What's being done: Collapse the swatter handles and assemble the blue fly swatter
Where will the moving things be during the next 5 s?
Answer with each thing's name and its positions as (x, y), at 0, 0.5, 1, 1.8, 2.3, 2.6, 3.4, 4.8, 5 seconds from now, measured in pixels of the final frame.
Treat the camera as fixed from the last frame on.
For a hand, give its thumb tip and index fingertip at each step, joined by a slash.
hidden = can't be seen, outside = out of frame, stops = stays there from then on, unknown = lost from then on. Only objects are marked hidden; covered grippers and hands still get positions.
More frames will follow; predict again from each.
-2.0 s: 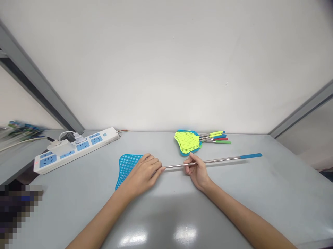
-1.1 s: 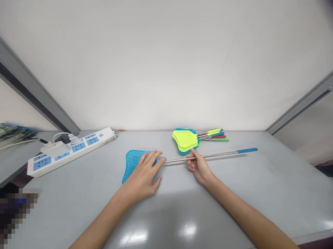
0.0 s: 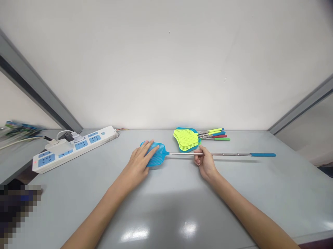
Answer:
blue telescopic fly swatter: (204, 154) (208, 153) (208, 153) (192, 161) (187, 165) (187, 166) (190, 167) (193, 167) (193, 168)
left hand: (142, 164)/(159, 148) (134, 165)/(157, 150) (133, 160)/(151, 149) (164, 170)/(160, 178) (159, 170)/(157, 179) (162, 171)/(160, 179) (167, 173)/(165, 181) (165, 174)/(166, 184) (166, 176)/(167, 186)
right hand: (201, 146)/(196, 152) (206, 145)/(204, 150) (206, 145)/(205, 150) (194, 150)/(191, 161) (189, 153)/(187, 165) (188, 154)/(185, 167) (184, 157)/(182, 170) (181, 160)/(178, 170) (180, 161)/(178, 172)

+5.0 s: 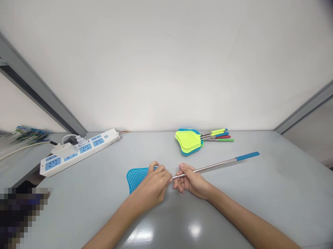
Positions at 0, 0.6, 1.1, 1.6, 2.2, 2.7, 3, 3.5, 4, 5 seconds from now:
blue telescopic fly swatter: (195, 171) (192, 169) (183, 165) (187, 165) (187, 164) (186, 165) (180, 163) (172, 165) (164, 165) (155, 166)
left hand: (168, 180)/(169, 189) (174, 179)/(171, 183) (166, 172)/(162, 179) (168, 175)/(163, 182) (168, 174)/(162, 181) (168, 173)/(163, 181) (162, 169)/(164, 171) (188, 167)/(188, 168) (189, 163)/(186, 168) (177, 161)/(172, 169)
right hand: (182, 164)/(180, 175) (181, 164)/(176, 174) (200, 147)/(197, 156) (202, 147)/(202, 158) (199, 148)/(197, 157) (204, 147)/(201, 156) (208, 148)/(205, 155) (194, 156)/(193, 163) (198, 151)/(200, 158) (204, 147)/(207, 152)

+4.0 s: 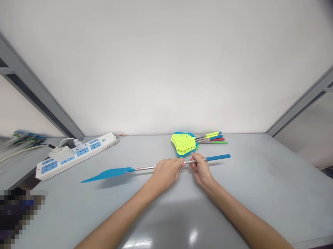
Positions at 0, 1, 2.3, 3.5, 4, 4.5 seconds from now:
blue telescopic fly swatter: (159, 167) (151, 168) (190, 159) (179, 167) (180, 168) (183, 170)
left hand: (184, 164)/(181, 169) (172, 162)/(168, 171) (161, 165)/(157, 170) (161, 170)/(155, 180) (164, 172)/(159, 183) (164, 173)/(160, 184)
right hand: (192, 153)/(195, 160) (198, 149)/(201, 154) (195, 148)/(192, 157) (192, 154)/(190, 165) (188, 161)/(181, 157) (188, 165)/(180, 164)

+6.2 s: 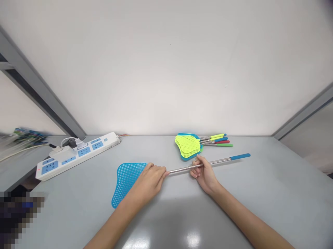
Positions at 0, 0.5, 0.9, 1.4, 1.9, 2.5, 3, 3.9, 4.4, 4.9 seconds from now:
right hand: (199, 155)/(199, 164) (199, 156)/(199, 165) (199, 156)/(199, 165) (198, 156)/(198, 164) (198, 156)/(198, 164) (200, 154)/(189, 156) (199, 155)/(191, 155) (198, 156)/(190, 155) (198, 155)/(189, 155) (198, 155)/(193, 156)

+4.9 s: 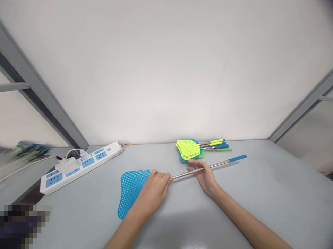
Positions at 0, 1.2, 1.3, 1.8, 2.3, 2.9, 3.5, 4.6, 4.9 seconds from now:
blue telescopic fly swatter: (185, 174) (185, 174) (184, 175) (178, 178) (180, 181) (186, 179) (187, 179) (191, 178) (192, 179)
left hand: (172, 177)/(169, 188) (171, 179)/(166, 187) (171, 178)/(166, 187) (169, 180)/(163, 191) (172, 181)/(166, 192) (175, 182)/(170, 193) (171, 181)/(168, 192) (177, 181)/(170, 189) (178, 181)/(170, 189)
right hand: (200, 161)/(195, 162) (199, 165)/(204, 178) (198, 165)/(203, 179) (195, 168)/(200, 182) (194, 169)/(199, 184) (195, 168)/(200, 183) (193, 167)/(198, 184) (191, 172)/(199, 187) (191, 172)/(199, 187)

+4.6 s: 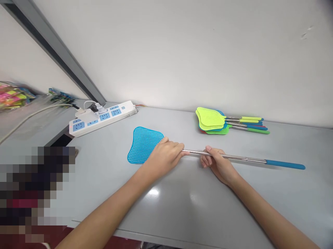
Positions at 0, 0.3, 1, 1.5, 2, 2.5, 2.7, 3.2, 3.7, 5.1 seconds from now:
blue telescopic fly swatter: (206, 154) (207, 154) (206, 162) (203, 163) (206, 157) (214, 154) (213, 155) (218, 157) (218, 158) (224, 162)
left hand: (189, 153)/(179, 158) (190, 153)/(179, 158) (189, 160)/(179, 166) (190, 162)/(182, 168) (188, 156)/(187, 156) (170, 133)/(166, 121) (172, 137)/(163, 124) (172, 137)/(164, 129) (174, 138)/(163, 134) (181, 143)/(169, 139)
right hand: (207, 147)/(213, 164) (208, 147)/(213, 165) (202, 155)/(207, 176) (198, 155)/(202, 178) (202, 150)/(207, 167) (207, 148)/(213, 165) (207, 149)/(215, 165) (210, 149)/(208, 167) (210, 151)/(211, 168) (207, 153)/(210, 174)

